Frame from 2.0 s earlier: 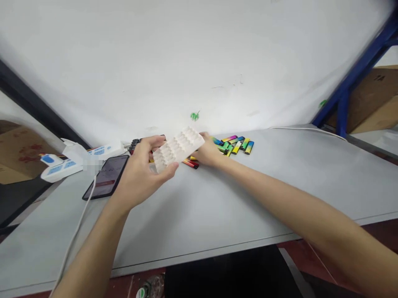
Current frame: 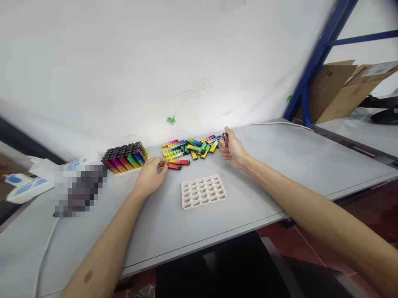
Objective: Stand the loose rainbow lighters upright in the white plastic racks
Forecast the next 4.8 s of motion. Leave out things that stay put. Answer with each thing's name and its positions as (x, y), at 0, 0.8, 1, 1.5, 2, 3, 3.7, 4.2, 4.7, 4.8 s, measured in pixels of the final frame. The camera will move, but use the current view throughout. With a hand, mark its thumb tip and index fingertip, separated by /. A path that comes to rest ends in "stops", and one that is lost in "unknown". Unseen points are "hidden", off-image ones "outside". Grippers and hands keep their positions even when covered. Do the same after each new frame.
silver-yellow lighter: (225, 140) (222, 142) (223, 143) (219, 148) (186, 174) (184, 177) stops
red-yellow lighter: (173, 167) (173, 167) (173, 167) (173, 167) (174, 167) (173, 167) (190, 158) (220, 141) (214, 146) (213, 147)
left hand: (167, 166)/(168, 163) (168, 166)/(169, 164) (168, 166)/(169, 164) (167, 166)/(168, 163) (168, 166)/(169, 164) (170, 170)/(171, 167) (181, 165)/(185, 163) (176, 169)/(179, 167) stops
right hand: (224, 126)/(226, 144) (221, 133)/(224, 146) (221, 131)/(224, 146) (217, 136)/(215, 148) (181, 175)/(188, 170) (188, 164)/(188, 169) (194, 153)/(198, 155) (218, 126)/(218, 142) (214, 127)/(210, 145) (209, 130)/(209, 145)

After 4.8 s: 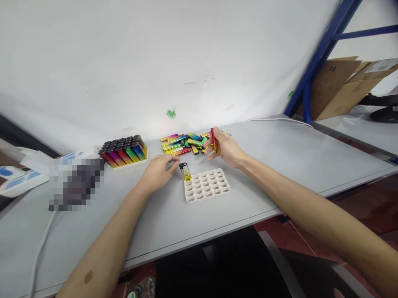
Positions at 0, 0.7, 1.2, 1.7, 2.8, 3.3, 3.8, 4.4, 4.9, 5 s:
red-yellow lighter: (215, 142) (223, 137) (221, 137) (215, 145) (196, 168) (193, 170) stops
red-yellow lighter: (182, 151) (182, 151) (182, 151) (182, 151) (178, 157) (178, 150) (205, 141) (218, 141) stops
left hand: (176, 164)/(180, 162) (176, 164)/(179, 162) (176, 164)/(179, 162) (177, 162)/(179, 162) (174, 163)/(175, 158) (173, 155)/(175, 157) (180, 156)/(181, 156) (175, 163)/(177, 161) stops
right hand: (212, 123)/(211, 138) (220, 127)/(224, 140) (219, 128)/(223, 142) (213, 130)/(208, 144) (190, 173)/(201, 162) (198, 146)/(198, 155) (200, 141)/(203, 141) (219, 121)/(213, 140) (218, 129)/(223, 143) (218, 130)/(222, 143)

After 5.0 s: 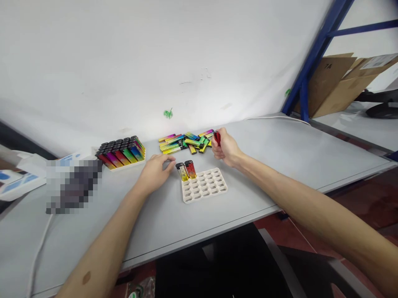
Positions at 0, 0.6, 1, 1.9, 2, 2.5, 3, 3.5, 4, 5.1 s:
red-yellow lighter: (217, 138) (217, 139) (216, 142) (202, 165) (202, 165) (200, 167) stops
green-yellow lighter: (202, 142) (202, 142) (202, 142) (202, 142) (202, 142) (202, 142) (204, 143) (216, 142) (213, 141) (217, 140)
right hand: (215, 130)/(219, 143) (214, 131)/(219, 143) (214, 128)/(212, 142) (199, 167)/(205, 162) (201, 167)/(206, 162) (201, 146)/(204, 159) (203, 146)/(204, 143) (212, 129)/(207, 130) (209, 129)/(203, 133) (212, 131)/(217, 144)

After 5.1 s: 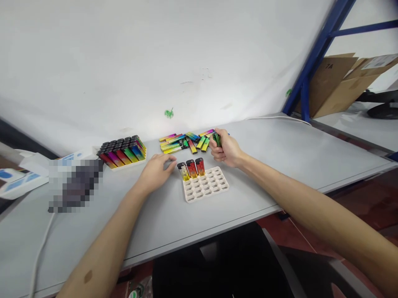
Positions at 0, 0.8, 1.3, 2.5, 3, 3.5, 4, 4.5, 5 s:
green-yellow lighter: (217, 140) (212, 154) (208, 162) stops
blue-yellow lighter: (225, 136) (225, 136) (225, 136) (227, 140) (223, 135) (224, 136) (226, 134) (214, 144) (215, 158)
right hand: (213, 131)/(217, 143) (205, 149)/(213, 153) (203, 163)/(211, 156) (229, 142)/(229, 137) (220, 123)/(222, 139) (222, 127)/(226, 139) (224, 126)/(228, 137) (210, 138)/(210, 142) (213, 156)/(215, 152)

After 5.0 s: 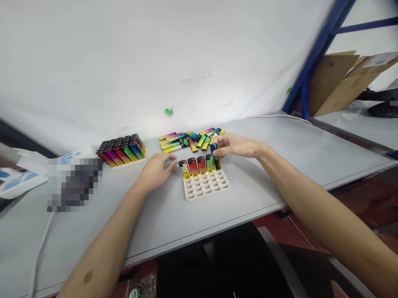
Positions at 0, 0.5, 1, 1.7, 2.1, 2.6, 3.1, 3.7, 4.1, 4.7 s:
silver-yellow lighter: (213, 139) (213, 139) (213, 139) (222, 136) (222, 141) (227, 132) (226, 134) (224, 134) (221, 126) (187, 171)
right hand: (213, 155)/(215, 151) (220, 167)/(219, 158) (219, 140)/(214, 139) (217, 142)/(217, 136) (216, 125)/(213, 137) (225, 123)/(230, 136) (223, 122)/(228, 138) (225, 124)/(223, 137) (216, 122)/(217, 124) (186, 178)/(180, 170)

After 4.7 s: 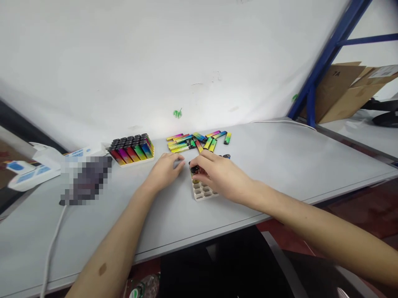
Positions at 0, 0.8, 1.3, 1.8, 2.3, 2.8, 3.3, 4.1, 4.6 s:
green-yellow lighter: (228, 138) (228, 138) (230, 141) (233, 135) (234, 135) (232, 136) (232, 136) (219, 154) (203, 172)
right hand: (196, 177)/(190, 169) (193, 166)/(198, 165) (235, 142)/(228, 140) (231, 127)/(227, 138) (234, 123)/(234, 138) (231, 127)/(234, 140) (230, 129)/(233, 139) (221, 146)/(222, 138) (201, 175)/(203, 168)

